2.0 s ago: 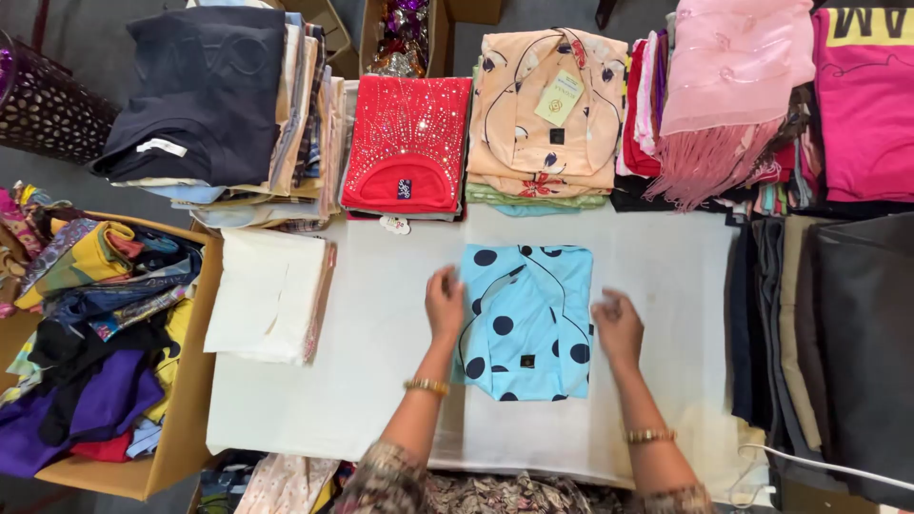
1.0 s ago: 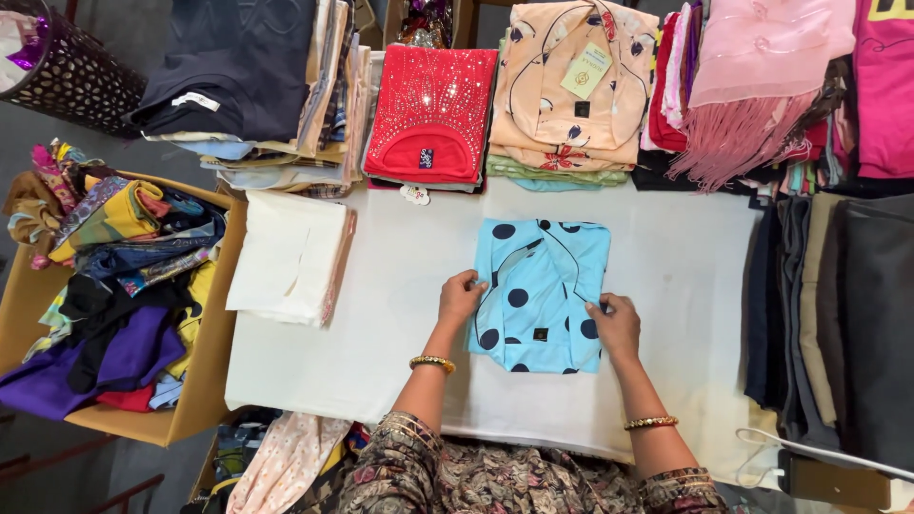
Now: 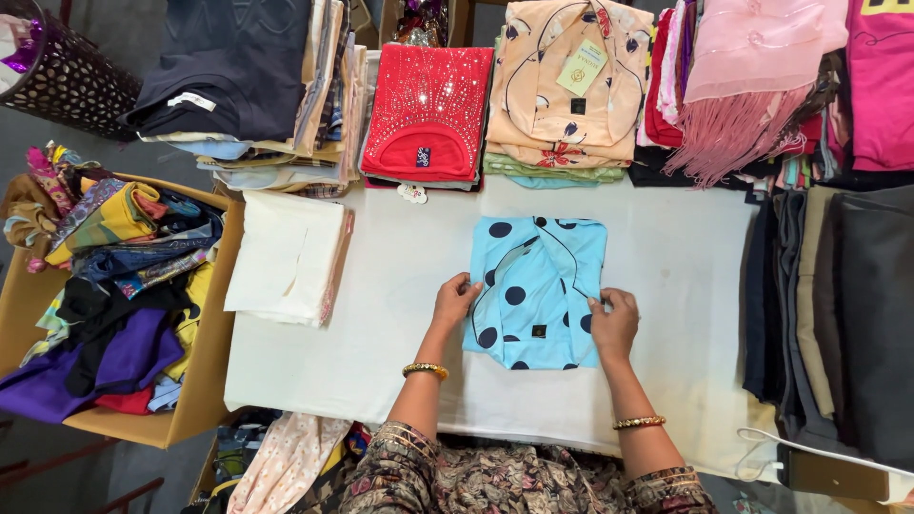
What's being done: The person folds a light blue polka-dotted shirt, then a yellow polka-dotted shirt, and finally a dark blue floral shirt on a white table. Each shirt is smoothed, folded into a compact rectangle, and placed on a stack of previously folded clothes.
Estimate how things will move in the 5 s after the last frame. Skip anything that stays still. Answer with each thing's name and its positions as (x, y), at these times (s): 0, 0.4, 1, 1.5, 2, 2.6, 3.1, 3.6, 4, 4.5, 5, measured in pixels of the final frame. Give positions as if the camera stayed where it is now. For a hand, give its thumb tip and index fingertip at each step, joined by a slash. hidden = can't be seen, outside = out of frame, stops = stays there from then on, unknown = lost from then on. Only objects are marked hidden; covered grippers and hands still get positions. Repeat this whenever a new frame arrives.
left hand: (482, 285)/(479, 288) (481, 282)/(476, 290) (483, 293)/(466, 272) (472, 273)/(460, 254) (487, 222)/(483, 202) (466, 246)/(463, 232) (490, 305)/(473, 295) (480, 292)/(469, 268) (536, 287)/(532, 249) (536, 256)/(531, 217) (528, 271)/(521, 232)
right hand: (591, 300)/(600, 295) (593, 296)/(598, 295) (591, 311)/(603, 300) (594, 296)/(612, 279) (600, 228)/(608, 218) (593, 276)/(617, 251) (586, 319)/(602, 292) (584, 314)/(609, 287) (537, 296)/(553, 257) (540, 264)/(557, 226) (553, 270)/(576, 233)

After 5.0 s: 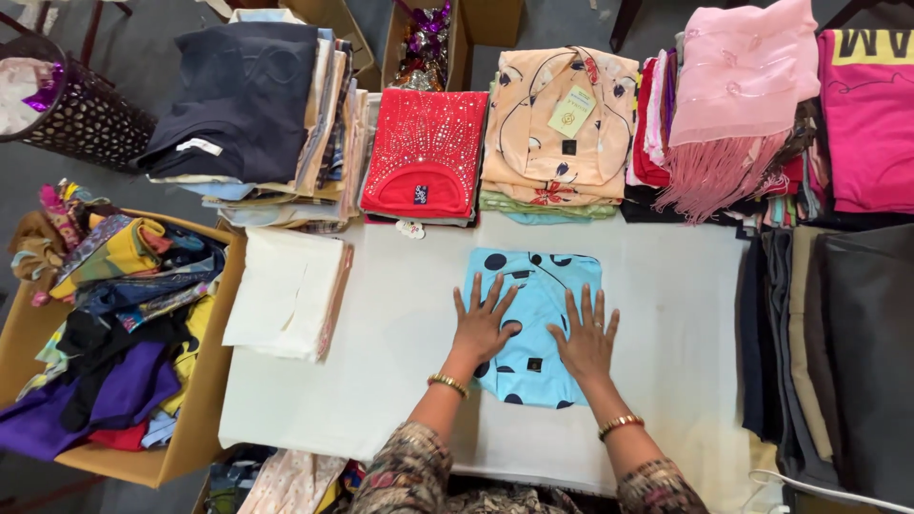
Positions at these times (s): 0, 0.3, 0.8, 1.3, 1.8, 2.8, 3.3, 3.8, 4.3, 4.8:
light blue polka-dotted shirt: (533, 327) (533, 327) (529, 336) (529, 343) (546, 294) (555, 153) stops
left hand: (521, 325)/(515, 286) (488, 401)/(486, 365) (481, 360)/(455, 340) (485, 367)/(481, 346) (502, 294)/(512, 253) (501, 151)/(503, 123) (551, 137)/(547, 102) (552, 140)/(549, 105) (571, 192)/(548, 142) (569, 192)/(549, 140)
right hand: (547, 324)/(568, 289) (557, 398)/(576, 362) (565, 385)/(591, 365) (572, 376)/(585, 348) (593, 297)/(588, 252) (591, 161)/(598, 136) (545, 157)/(566, 115) (546, 159)/(569, 121) (530, 129)/(553, 88) (548, 154)/(569, 117)

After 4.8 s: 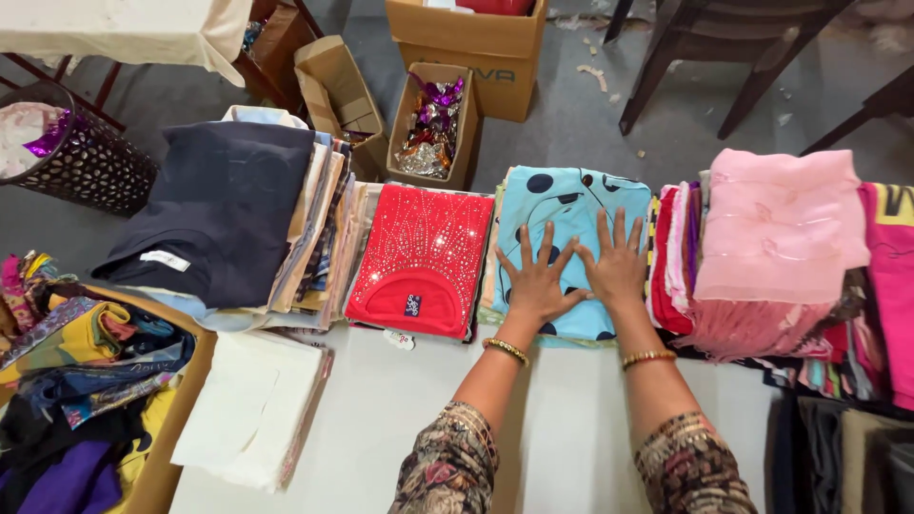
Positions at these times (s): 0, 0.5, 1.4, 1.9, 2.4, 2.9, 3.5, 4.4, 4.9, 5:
yellow polka-dotted shirt: (154, 433) (154, 433) (154, 433) (154, 433) (178, 412) (156, 406) (109, 500) outside outside outside
left hand: (595, 295)/(578, 236) (523, 373)/(508, 326) (166, 467)/(164, 469) (199, 480)/(185, 474) (224, 429)/(233, 412) (149, 427)/(143, 417) (96, 468)/(77, 468) outside (376, 468)/(366, 460) (429, 500)/(392, 471)
right hand: (574, 247)/(600, 209) (570, 392)/(598, 356) (557, 483)/(591, 444) (561, 494)/(591, 458) (555, 488)/(586, 455) (554, 480)/(586, 451) (551, 483)/(580, 454) (577, 512)/(614, 465) outside outside

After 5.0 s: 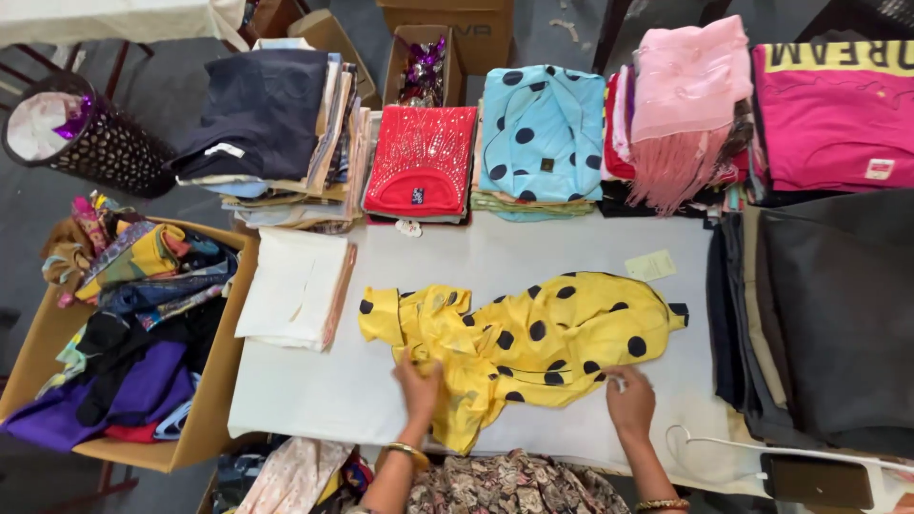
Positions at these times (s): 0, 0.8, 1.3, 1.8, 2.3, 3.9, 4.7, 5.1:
yellow polka-dotted shirt: (520, 343) (509, 320) (506, 323) (509, 329) (527, 345) (558, 345) (548, 251) (521, 295)
left hand: (439, 364)/(406, 348) (435, 335)/(432, 316) (417, 340)/(398, 307) (509, 313)/(508, 266) (457, 338)/(467, 328) (327, 279)/(346, 255) (361, 273)/(375, 249) (370, 347)/(383, 334)
right hand: (605, 379)/(604, 369) (601, 313)/(620, 288) (559, 289)/(552, 271) (657, 312)/(652, 267) (687, 287)/(684, 280) unknown

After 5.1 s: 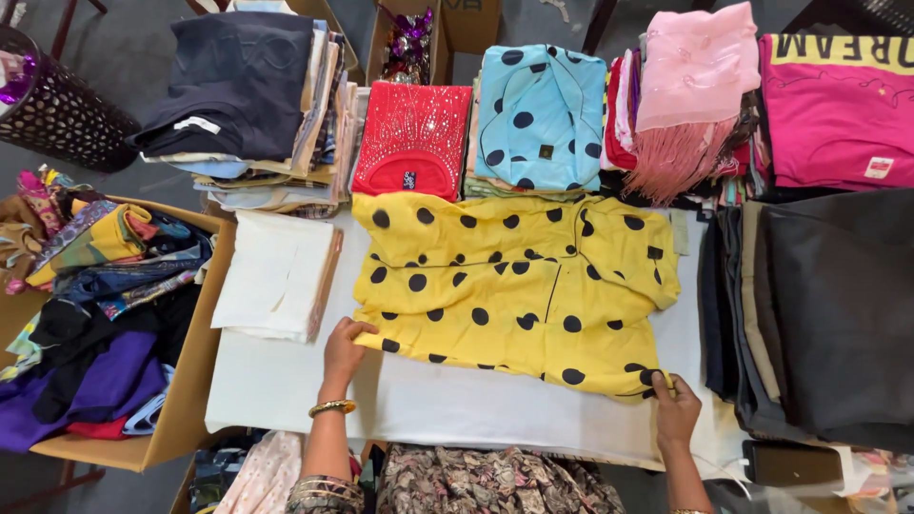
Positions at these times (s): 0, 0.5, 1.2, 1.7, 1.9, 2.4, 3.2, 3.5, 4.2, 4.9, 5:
yellow polka-dotted shirt: (518, 288) (513, 303) (520, 303) (523, 299) (519, 300) (514, 308) (521, 310) (513, 326) (517, 346) (507, 344) (508, 340)
left hand: (361, 342)/(374, 328) (342, 384)/(355, 379) (412, 353)/(398, 325) (378, 389)/(360, 362) (360, 394)/(353, 359) (498, 355)/(505, 325) (399, 300)/(365, 262) (370, 368)/(356, 322) (401, 287)/(402, 266) (396, 288)/(390, 278) (391, 274)/(385, 265)
right hand: (656, 374)/(655, 372) (665, 418)/(667, 402) (630, 358)/(656, 334) (635, 397)/(660, 368) (651, 417)/(663, 385) (518, 363)/(527, 329) (642, 315)/(687, 296) (659, 386)/(675, 353) (606, 263)/(628, 247) (615, 254)/(617, 247) (633, 242)/(639, 227)

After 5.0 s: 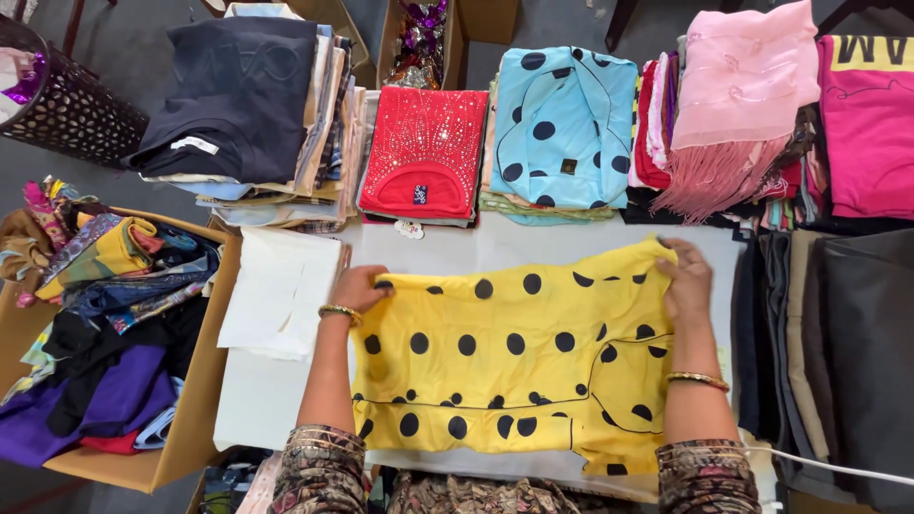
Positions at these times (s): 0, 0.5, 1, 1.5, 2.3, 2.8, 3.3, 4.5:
yellow polka-dotted shirt: (514, 360) (512, 347) (516, 345) (523, 328) stops
left hand: (392, 291)/(386, 280) (394, 290)/(389, 269) (385, 255)/(386, 249) (480, 274)/(481, 249) (472, 307)/(461, 272) (434, 341)/(431, 323) (483, 304)/(485, 284) (377, 261)/(378, 245)
right hand: (652, 261)/(659, 245) (587, 246)/(618, 220) (687, 232)/(685, 234) (585, 273)/(602, 248) (576, 306)/(598, 277) (629, 328)/(631, 316) (522, 312)/(524, 282) (691, 277)/(694, 260)

